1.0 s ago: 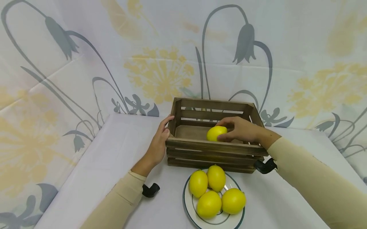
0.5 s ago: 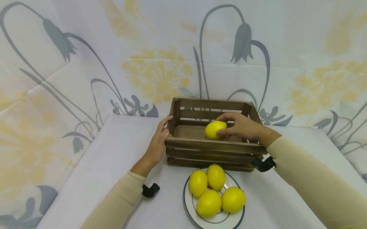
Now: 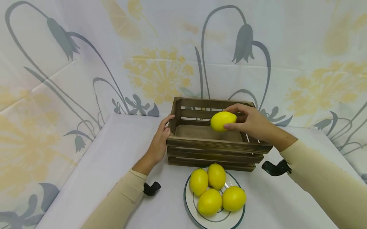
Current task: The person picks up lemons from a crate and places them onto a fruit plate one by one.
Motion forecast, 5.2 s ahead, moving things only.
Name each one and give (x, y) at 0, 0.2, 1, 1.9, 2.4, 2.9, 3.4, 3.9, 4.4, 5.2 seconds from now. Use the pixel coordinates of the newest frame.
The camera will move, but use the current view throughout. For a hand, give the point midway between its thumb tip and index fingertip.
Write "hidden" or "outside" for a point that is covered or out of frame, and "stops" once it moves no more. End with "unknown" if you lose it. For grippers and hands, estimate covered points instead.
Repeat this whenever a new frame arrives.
yellow lemon: (223, 122) (226, 121) (225, 139) (224, 160) (222, 170) (217, 177) (216, 179) (216, 181) (216, 181) (214, 194)
right hand: (225, 120) (227, 120) (229, 138) (228, 158) (224, 167) (219, 174) (217, 177) stops

